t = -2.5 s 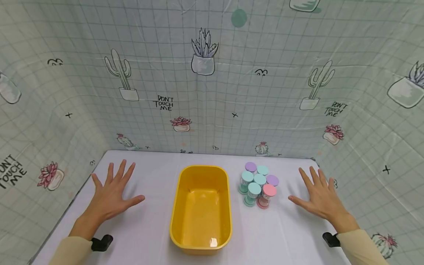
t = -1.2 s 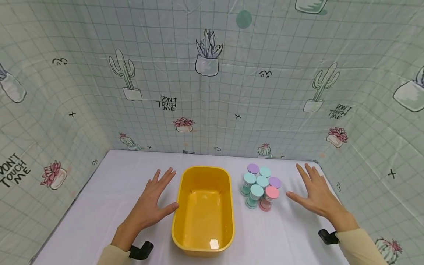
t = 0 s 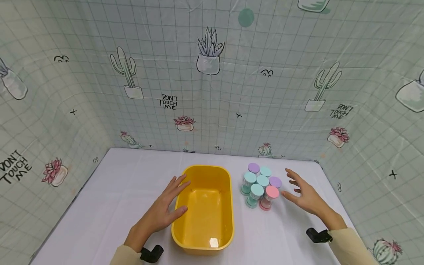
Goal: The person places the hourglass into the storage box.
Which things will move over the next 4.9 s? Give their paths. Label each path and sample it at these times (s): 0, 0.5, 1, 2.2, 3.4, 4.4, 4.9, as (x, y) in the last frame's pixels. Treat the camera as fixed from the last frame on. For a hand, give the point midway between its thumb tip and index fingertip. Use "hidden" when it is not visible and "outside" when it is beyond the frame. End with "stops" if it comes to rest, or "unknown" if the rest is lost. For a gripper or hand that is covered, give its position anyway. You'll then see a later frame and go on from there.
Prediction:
purple hourglass: (274, 185) (274, 185) (274, 185) (286, 179) (223, 171) (202, 190) (198, 194)
right hand: (283, 180) (277, 180) (274, 182) (287, 172) (223, 166) (201, 186) (196, 189)

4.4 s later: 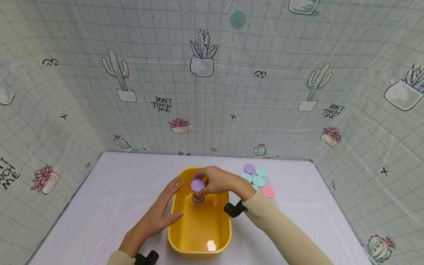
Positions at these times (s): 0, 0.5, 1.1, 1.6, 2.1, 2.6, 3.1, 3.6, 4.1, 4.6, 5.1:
pink hourglass: (268, 193) (268, 193) (268, 193) (268, 193) (268, 193) (268, 193) (268, 193) (265, 199) (268, 198) (273, 189) (267, 180)
right hand: (197, 188) (192, 191) (190, 192) (195, 187) (247, 160) (269, 175) (269, 189) (265, 192) (267, 190) (272, 182) (268, 172)

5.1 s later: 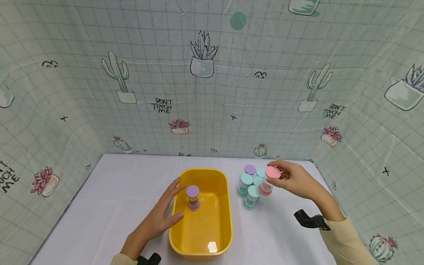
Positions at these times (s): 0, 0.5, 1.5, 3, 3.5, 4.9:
pink hourglass: (269, 181) (259, 170) (220, 168) (207, 186) (206, 192) (207, 196)
right hand: (268, 173) (258, 163) (217, 162) (205, 183) (205, 188) (207, 192)

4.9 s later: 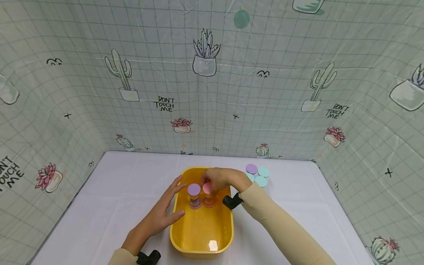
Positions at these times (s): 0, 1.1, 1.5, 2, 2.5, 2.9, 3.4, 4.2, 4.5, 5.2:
mint green hourglass: (263, 174) (263, 174) (263, 174) (263, 174) (263, 174) (264, 174) (268, 178) (267, 180) (269, 181) (272, 162)
right hand: (209, 191) (211, 176) (244, 156) (268, 162) (266, 169) (263, 172) (267, 176) (265, 178) (268, 175) (271, 156)

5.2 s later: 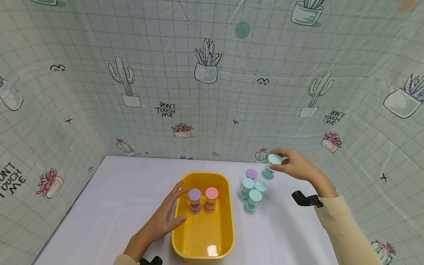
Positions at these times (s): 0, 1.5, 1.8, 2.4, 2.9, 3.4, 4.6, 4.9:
mint green hourglass: (272, 166) (200, 209) (196, 217) stops
right hand: (270, 160) (199, 207) (195, 215) (193, 215) (193, 215) (205, 194) (265, 183) (262, 185)

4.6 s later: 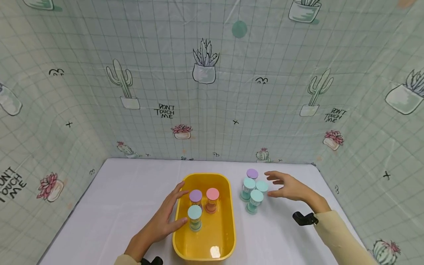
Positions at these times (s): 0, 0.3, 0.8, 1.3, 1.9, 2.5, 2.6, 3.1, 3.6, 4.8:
mint green hourglass: (262, 189) (262, 189) (261, 189) (264, 191) (264, 192) (270, 175) (268, 171) (238, 171) (214, 189) (210, 208)
right hand: (266, 183) (263, 184) (260, 187) (263, 186) (262, 187) (269, 167) (267, 164) (237, 166) (213, 185) (210, 206)

